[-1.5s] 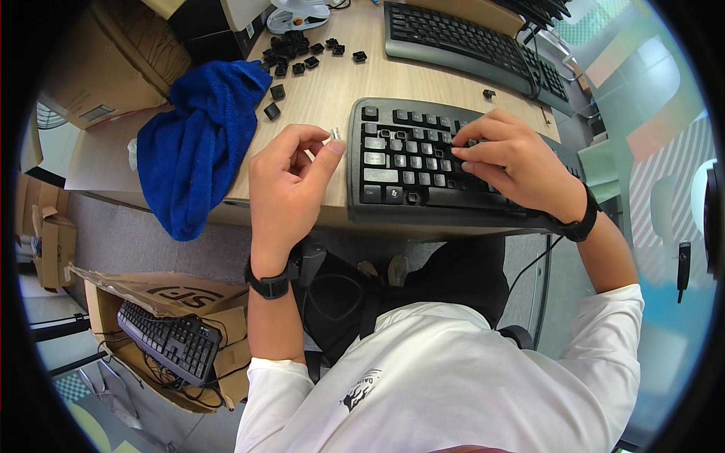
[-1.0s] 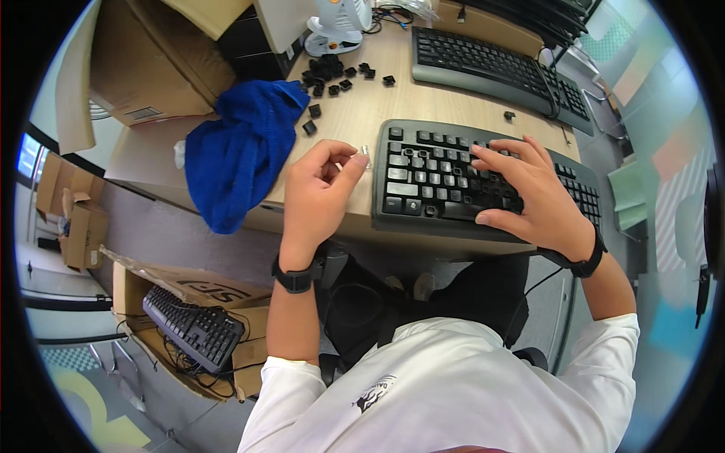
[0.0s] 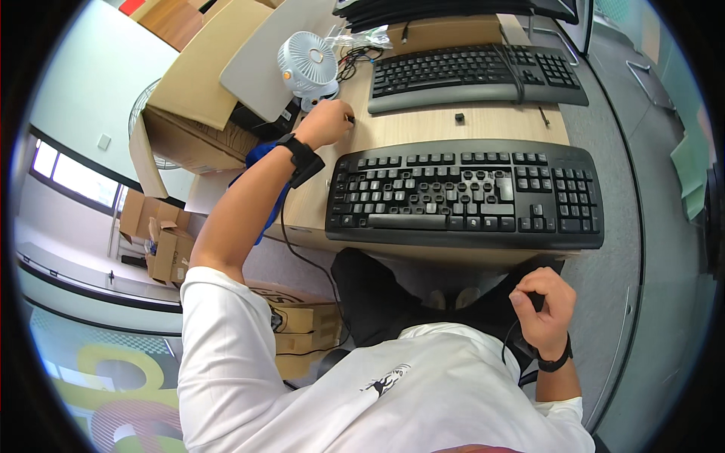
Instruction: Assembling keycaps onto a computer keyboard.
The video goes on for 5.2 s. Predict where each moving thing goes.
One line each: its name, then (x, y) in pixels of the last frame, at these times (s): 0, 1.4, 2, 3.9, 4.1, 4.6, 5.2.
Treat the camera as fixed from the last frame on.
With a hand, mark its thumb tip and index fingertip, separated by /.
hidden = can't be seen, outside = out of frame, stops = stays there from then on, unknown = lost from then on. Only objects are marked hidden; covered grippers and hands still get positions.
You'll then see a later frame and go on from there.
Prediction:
black keycap: (350, 118) (373, 269) (277, 221) (281, 261) (297, 263) (333, 266) (424, 276)
left hand: (349, 125)/(351, 115) (354, 253)/(390, 269) (276, 232)/(281, 228) (269, 263)/(280, 248) (289, 271)/(296, 250) (321, 273)/(337, 250) (419, 283)/(425, 261)
right hand: (509, 293)/(521, 290) (380, 282)/(366, 261) (284, 223)/(276, 216) (288, 271)/(290, 252) (303, 275)/(307, 255) (343, 278)/(344, 253) (427, 285)/(429, 277)

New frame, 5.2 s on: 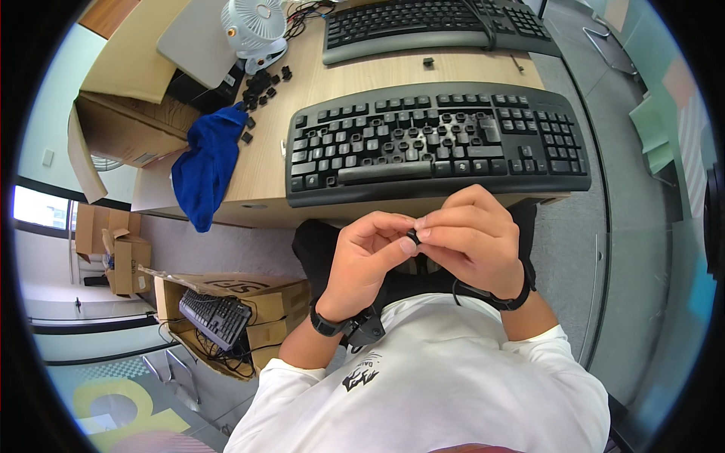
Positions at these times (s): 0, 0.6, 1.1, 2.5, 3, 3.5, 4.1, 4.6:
black keycap: (413, 236) (428, 232) (424, 245) (495, 134) (500, 141) (501, 150) (517, 155) (524, 158)
left hand: (407, 245)/(409, 219) (420, 248)/(422, 218) (417, 255)/(422, 212) (282, 200)/(277, 189) (290, 200)/(284, 187) (329, 195)/(311, 164) (445, 190)/(442, 160) (444, 190)/(435, 161)
right hand: (418, 245)/(424, 234) (428, 244)/(436, 231) (425, 253)/(430, 230) (507, 144)/(501, 120) (505, 152)/(502, 129) (499, 158)/(505, 136) (507, 167)/(535, 137) (510, 168)/(541, 141)

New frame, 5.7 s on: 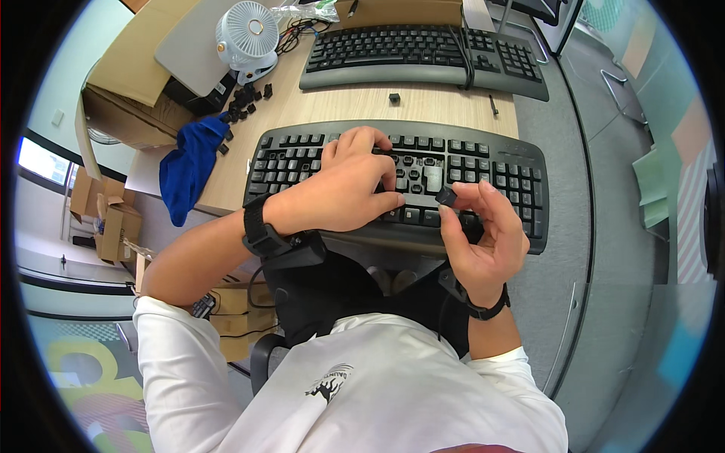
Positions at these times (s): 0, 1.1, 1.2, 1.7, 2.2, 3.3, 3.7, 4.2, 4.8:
black keycap: (377, 196) (377, 196) (377, 196) (377, 196) hidden hidden hidden (382, 191) (371, 170)
left hand: (394, 206)/(382, 192) (341, 218)/(354, 180) (335, 217)/(347, 180) (353, 223)/(369, 183) (366, 225)/(385, 189) (369, 222)/(374, 187) (377, 208)/(374, 186) (377, 198)/(373, 185) (366, 179)/(364, 166)
right hand: (442, 209)/(474, 179) (450, 202)/(479, 171) (450, 202)/(479, 172) (451, 201)/(473, 175) (452, 203)/(476, 179) (443, 200)/(462, 176) (443, 201)/(463, 173) (442, 199)/(460, 171) (444, 195)/(462, 166)

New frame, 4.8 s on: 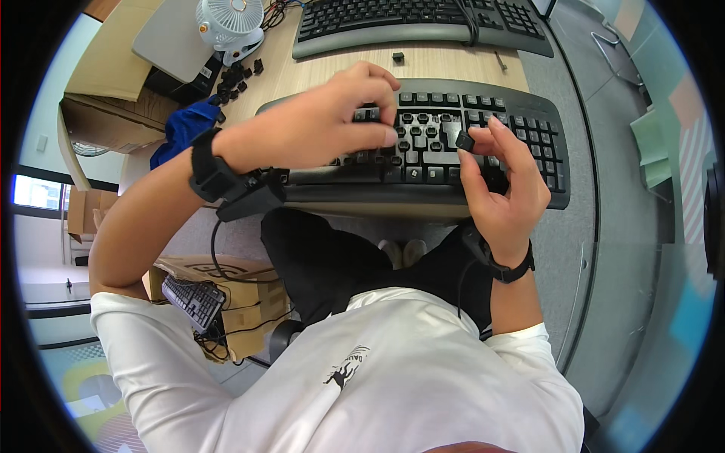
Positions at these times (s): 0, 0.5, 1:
black keycap: (389, 128) (385, 122) (398, 160)
left hand: (380, 140)/(376, 127) (378, 140)/(385, 119) (400, 182)/(403, 147)

